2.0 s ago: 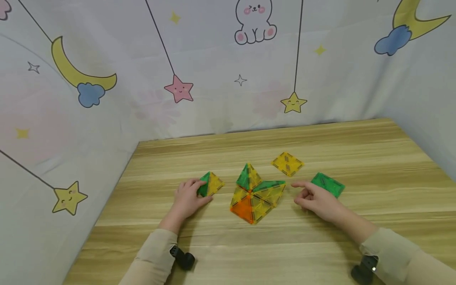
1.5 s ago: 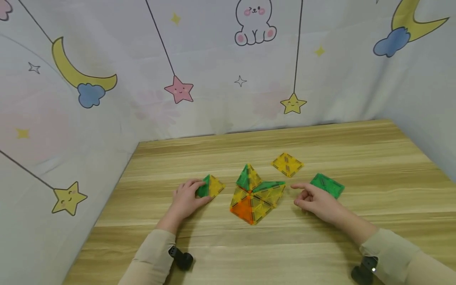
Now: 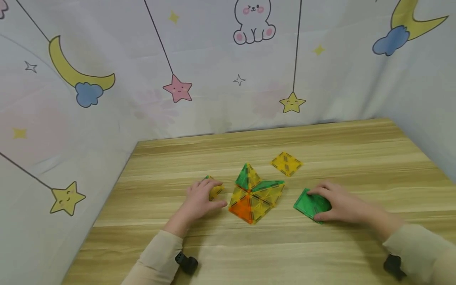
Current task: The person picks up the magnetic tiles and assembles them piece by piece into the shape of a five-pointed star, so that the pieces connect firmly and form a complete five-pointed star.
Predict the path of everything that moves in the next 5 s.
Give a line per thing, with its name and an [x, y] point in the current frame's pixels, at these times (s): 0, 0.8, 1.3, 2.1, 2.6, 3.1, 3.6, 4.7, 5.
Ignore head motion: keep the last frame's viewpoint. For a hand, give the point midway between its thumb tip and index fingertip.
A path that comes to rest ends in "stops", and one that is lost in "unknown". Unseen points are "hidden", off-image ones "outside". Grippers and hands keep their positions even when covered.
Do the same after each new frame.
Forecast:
green magnetic tile pair: [312, 205] [300, 221] [292, 226] [291, 227] [290, 230] [280, 224] [268, 217] [265, 211] [266, 210]
left hand: [221, 191] [234, 208] [241, 213] [270, 226] [275, 228] [267, 217] [255, 211] [250, 212] [249, 211]
right hand: [304, 204] [292, 220] [284, 225] [291, 226] [289, 228] [282, 220] [267, 217] [261, 212] [265, 210]

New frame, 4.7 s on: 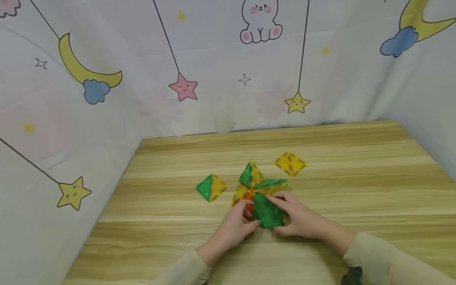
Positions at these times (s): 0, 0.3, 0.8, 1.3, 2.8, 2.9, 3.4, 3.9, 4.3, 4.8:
green and yellow magnetic tile pair: [212, 188] [212, 188] [212, 188] [212, 188] [212, 186] [213, 187] [218, 200] [225, 215] [231, 228] [243, 238]
left hand: [253, 211] [253, 210] [256, 210] [257, 210] [210, 185] [210, 186] [215, 199] [221, 212] [228, 224] [237, 237]
right hand: [265, 211] [268, 209] [270, 207] [269, 208] [282, 207] [282, 207] [285, 208] [288, 216] [288, 223] [281, 241]

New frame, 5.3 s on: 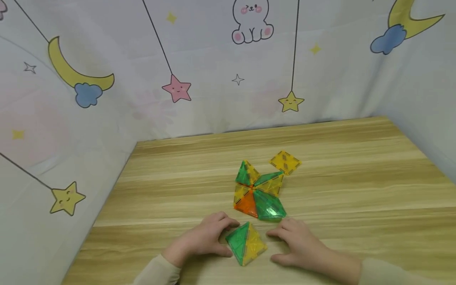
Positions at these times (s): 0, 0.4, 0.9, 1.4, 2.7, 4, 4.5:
green and yellow magnetic tile pair: [246, 243] [250, 241] [249, 235] [246, 224] [246, 212] stops
left hand: [232, 238] [236, 237] [236, 229] [232, 214] [234, 199] [241, 214] [242, 210]
right hand: [263, 244] [259, 241] [257, 235] [256, 224] [265, 207] [267, 208] [266, 204]

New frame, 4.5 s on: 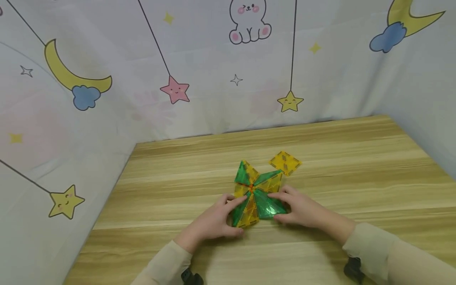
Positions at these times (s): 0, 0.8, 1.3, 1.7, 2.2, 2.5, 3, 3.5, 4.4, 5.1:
green magnetic tile pair: [269, 205] [260, 201] stops
yellow magnetic tile pair: [286, 162] [286, 162] [288, 168] [296, 184] [301, 197] [302, 204] [303, 212] [317, 208] [330, 209] [328, 209]
left hand: [242, 212] [239, 208] [238, 208] [239, 208] [240, 206] [247, 200] [285, 196] [309, 202] [313, 207] [311, 205]
right hand: [266, 205] [277, 182] [286, 177] [289, 182] [290, 194] [292, 202] [294, 210] [306, 206] [325, 208] [324, 208]

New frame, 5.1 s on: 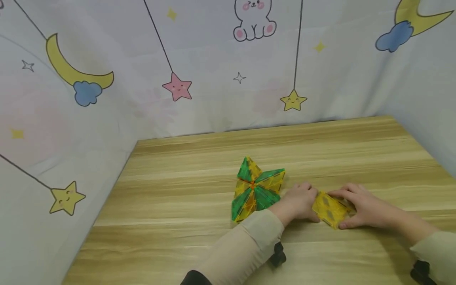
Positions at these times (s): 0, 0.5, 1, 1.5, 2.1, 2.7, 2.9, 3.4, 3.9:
yellow magnetic tile pair: [331, 209] [331, 203] [324, 196] [293, 184] [267, 181] [252, 176] [249, 174] [240, 177] [235, 185]
left hand: [313, 205] [316, 197] [312, 185] [283, 171] [257, 169] [237, 171] [233, 172] [225, 172] [222, 176]
right hand: [327, 209] [326, 203] [324, 183] [293, 171] [268, 172] [255, 167] [252, 167] [246, 170] [241, 181]

